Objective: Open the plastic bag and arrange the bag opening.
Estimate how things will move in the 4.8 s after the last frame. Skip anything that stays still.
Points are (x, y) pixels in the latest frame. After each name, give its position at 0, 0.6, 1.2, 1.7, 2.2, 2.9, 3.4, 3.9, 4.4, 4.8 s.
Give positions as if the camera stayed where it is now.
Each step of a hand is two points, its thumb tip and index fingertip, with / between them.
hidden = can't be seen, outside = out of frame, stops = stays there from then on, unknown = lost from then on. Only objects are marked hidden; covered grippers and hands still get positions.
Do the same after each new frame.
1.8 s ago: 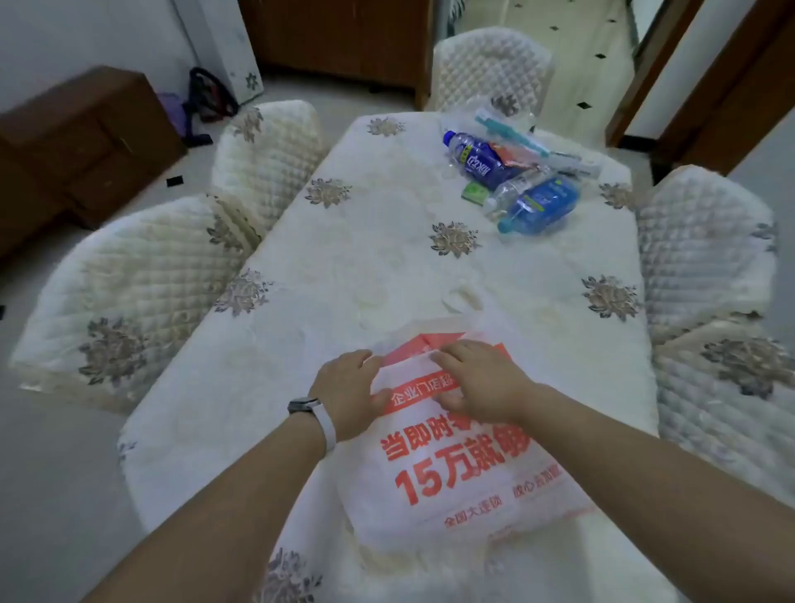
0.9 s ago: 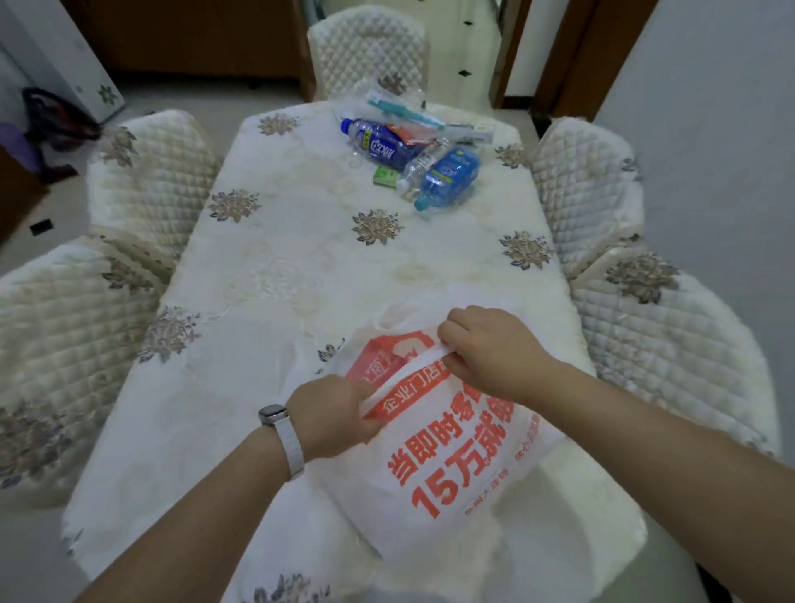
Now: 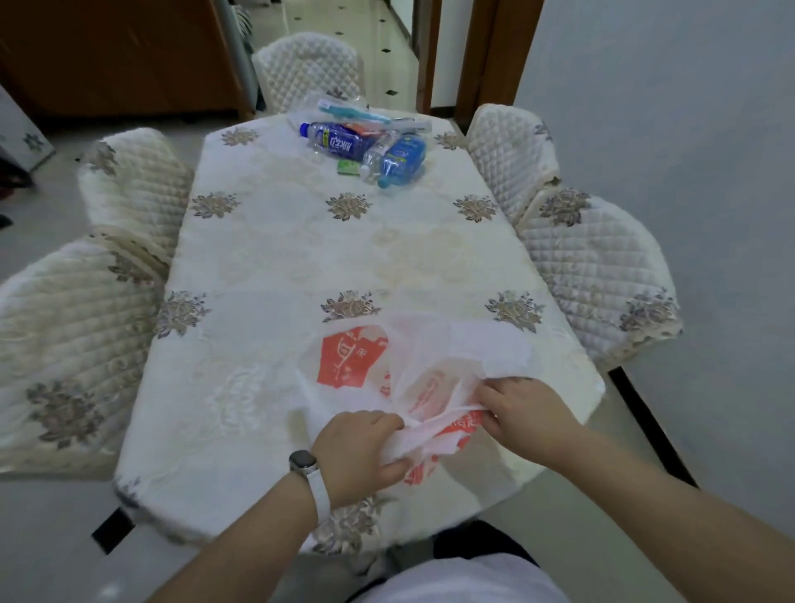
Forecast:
white plastic bag with red print: (410, 379) (446, 373) (462, 343) (426, 359) (413, 370) (414, 344) (389, 342) (387, 347) (395, 341) (396, 336)
left hand: (412, 457)/(402, 436) (409, 422)/(422, 387) (450, 369)/(436, 381) (376, 364)/(366, 379) (374, 403)/(381, 385) (447, 433)/(430, 394) (445, 440)/(392, 442) (390, 315)/(392, 285) (365, 310)/(354, 294) (385, 303)/(384, 280)
right hand: (487, 416)/(493, 412) (521, 372)/(527, 373) (482, 389)/(481, 377) (494, 400)/(506, 401) (466, 419)/(459, 400) (406, 298)/(394, 262) (384, 272)/(385, 253) (426, 319)/(414, 304) (455, 311)/(444, 288) (446, 301)/(439, 292)

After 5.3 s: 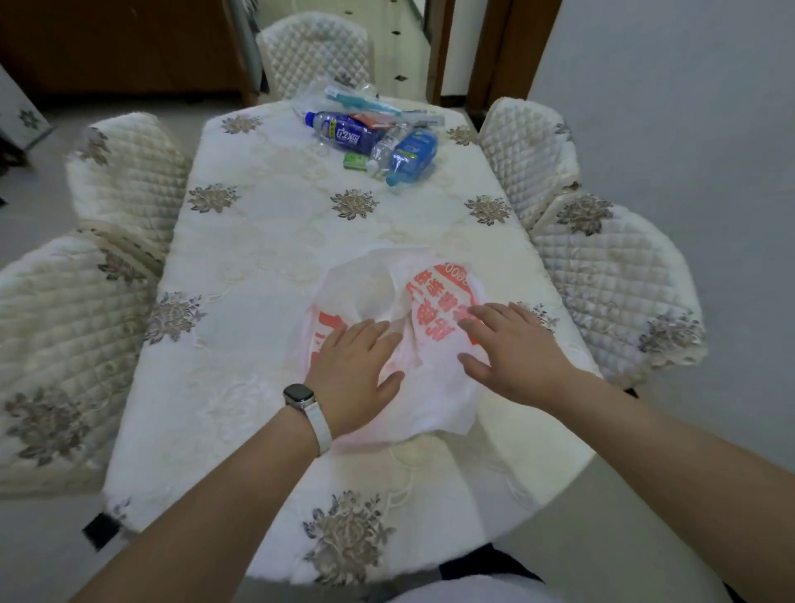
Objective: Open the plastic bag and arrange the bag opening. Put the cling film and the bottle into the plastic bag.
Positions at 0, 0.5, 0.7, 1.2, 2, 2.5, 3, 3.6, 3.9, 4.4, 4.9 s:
left hand: (398, 373)/(393, 339) (497, 401)/(491, 358) (602, 406)/(588, 360) outside outside outside/(779, 143) (713, 122)/(700, 106) (616, 61)/(607, 49) (577, 52)/(565, 44) (528, 26)/(514, 21) (470, 46)/(453, 50)
right hand: (465, 357)/(470, 330) (566, 388)/(566, 348) (669, 402)/(660, 364) outside outside outside (747, 110)/(734, 97) (644, 50)/(635, 42) (599, 41)/(589, 36) (540, 16)/(526, 16) (482, 22)/(466, 25)

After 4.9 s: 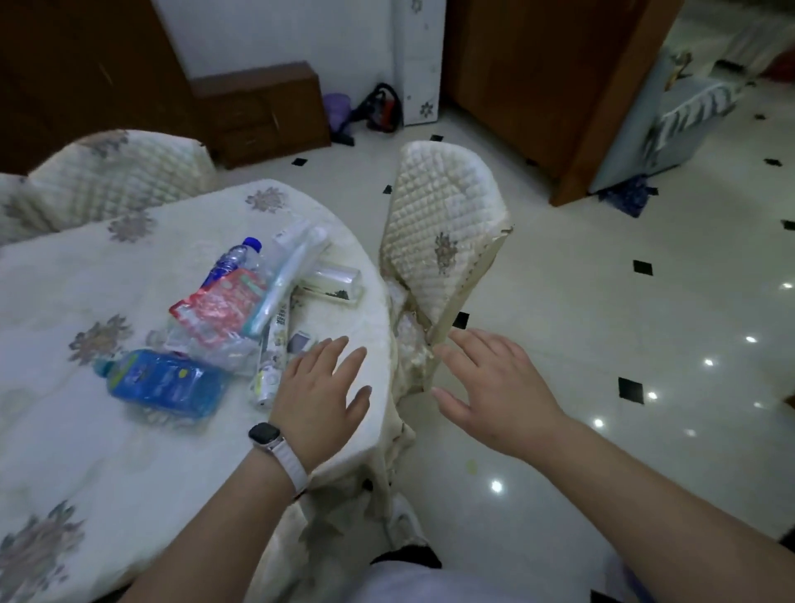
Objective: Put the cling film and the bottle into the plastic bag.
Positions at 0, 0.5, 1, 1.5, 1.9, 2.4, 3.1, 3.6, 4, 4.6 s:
white cling film roll: (273, 348) (273, 348) (273, 348) (275, 322) (273, 322) (251, 308) (272, 303) (246, 429) outside outside
clear bottle with white cap and green neck label: (328, 282) (328, 282) (328, 282) (317, 280) (329, 274) (323, 272) (330, 270) (310, 335) (292, 598) outside
left hand: (364, 390)/(356, 359) (302, 337)/(290, 323) (289, 335)/(271, 332) (290, 329)/(266, 325) (293, 327)/(265, 328) (273, 308)/(243, 312) (282, 284)/(263, 300) (271, 411)/(230, 429) outside unknown
right hand: (440, 391)/(447, 358) (375, 299)/(379, 283) (338, 284)/(332, 267) (322, 283)/(307, 257) (324, 259)/(314, 258) (314, 257)/(314, 267) (334, 260)/(324, 268) (319, 337)/(297, 327) outside outside

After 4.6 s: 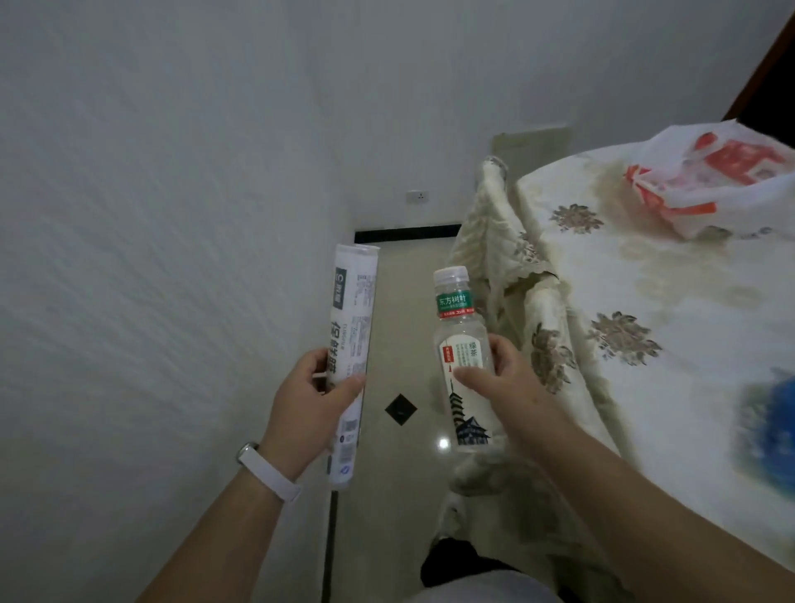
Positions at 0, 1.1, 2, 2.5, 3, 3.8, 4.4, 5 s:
white cling film roll: (350, 361) (390, 118) (463, 37) (532, 35) (617, 34) (783, 41) (789, 125) (708, 160)
clear bottle with white cap and green neck label: (466, 361) (449, 112) (508, 53) (564, 57) (607, 49) (681, 86) (732, 119) (686, 125)
left hand: (359, 376)/(346, 352) (395, 122)/(392, 115) (462, 46)/(463, 38) (533, 35)/(536, 32) (610, 31)/(618, 30) (751, 43)/(767, 45) (769, 119)/(789, 126) (711, 156)/(710, 165)
right hand: (453, 370)/(466, 343) (444, 118)/(457, 111) (502, 58)/(515, 56) (561, 60)/(574, 64) (607, 52)/(620, 58) (685, 90)/(690, 100) (728, 126)/(731, 132) (682, 129)/(681, 138)

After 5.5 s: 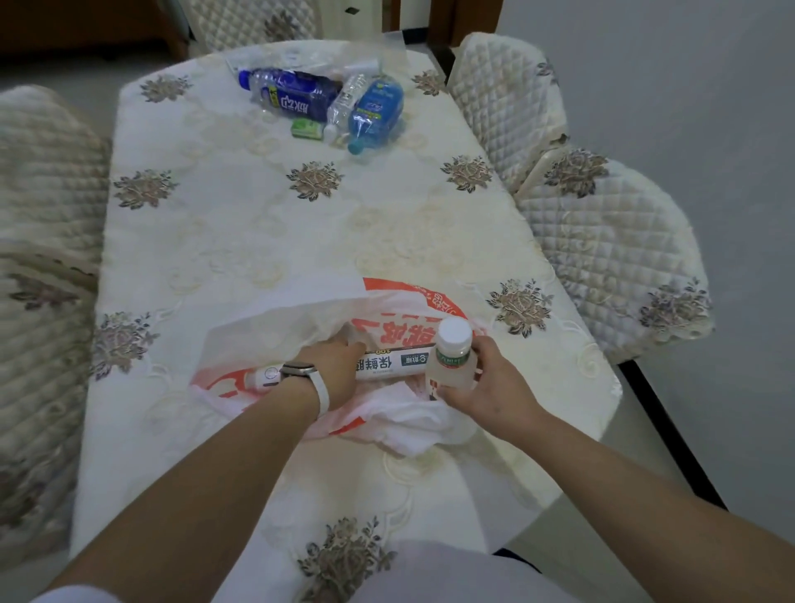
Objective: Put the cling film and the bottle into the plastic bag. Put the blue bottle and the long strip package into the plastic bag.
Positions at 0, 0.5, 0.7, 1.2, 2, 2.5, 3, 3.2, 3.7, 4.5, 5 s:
white cling film roll: (354, 367) (339, 364) (335, 367) (334, 375) (334, 375) hidden hidden hidden hidden hidden hidden
clear bottle with white cap and green neck label: (451, 361) (428, 356) (441, 362) stops
left hand: (351, 371)/(359, 359) (342, 374)/(343, 351) (367, 385)/(357, 359) (440, 439)/(429, 401) outside outside outside (794, 170)/(786, 150) (759, 87)/(738, 72) outside outside
right hand: (435, 391)/(458, 343) (412, 384)/(430, 333) (424, 390)/(437, 339) (491, 416)/(498, 379) outside outside outside outside (787, 77)/(771, 64) outside outside

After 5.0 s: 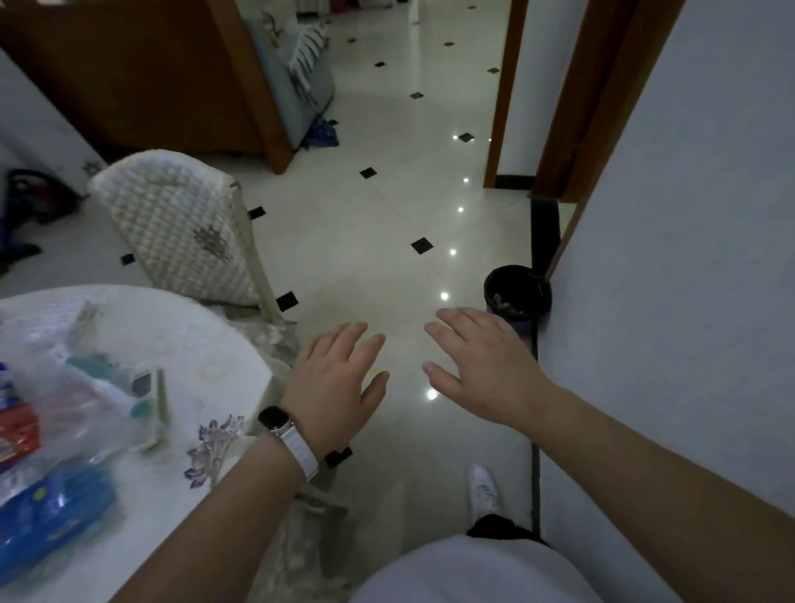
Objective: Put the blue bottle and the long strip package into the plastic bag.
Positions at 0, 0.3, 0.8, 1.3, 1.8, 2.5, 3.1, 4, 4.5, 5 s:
light blue bottle with teal cap: (50, 516) (50, 516) (50, 516) (50, 516) (50, 516) (8, 539) (25, 568) outside outside outside
long teal and white strip in clear package: (106, 379) (106, 379) (106, 379) (106, 379) (106, 379) (89, 385) (89, 393) (38, 387) outside outside
left hand: (379, 375)/(372, 342) (364, 298)/(349, 276) (256, 293)/(240, 280) (133, 303)/(117, 303) (66, 382)/(47, 403) (21, 481)/outside (33, 518)/outside (5, 478)/outside outside unknown
right hand: (430, 364)/(435, 331) (414, 272)/(410, 252) (299, 256)/(298, 246) (182, 261)/(179, 255) (104, 322)/(98, 328) (67, 380)/(94, 376) (77, 406)/(77, 391) (63, 394)/(43, 401) (32, 513)/(14, 517) outside

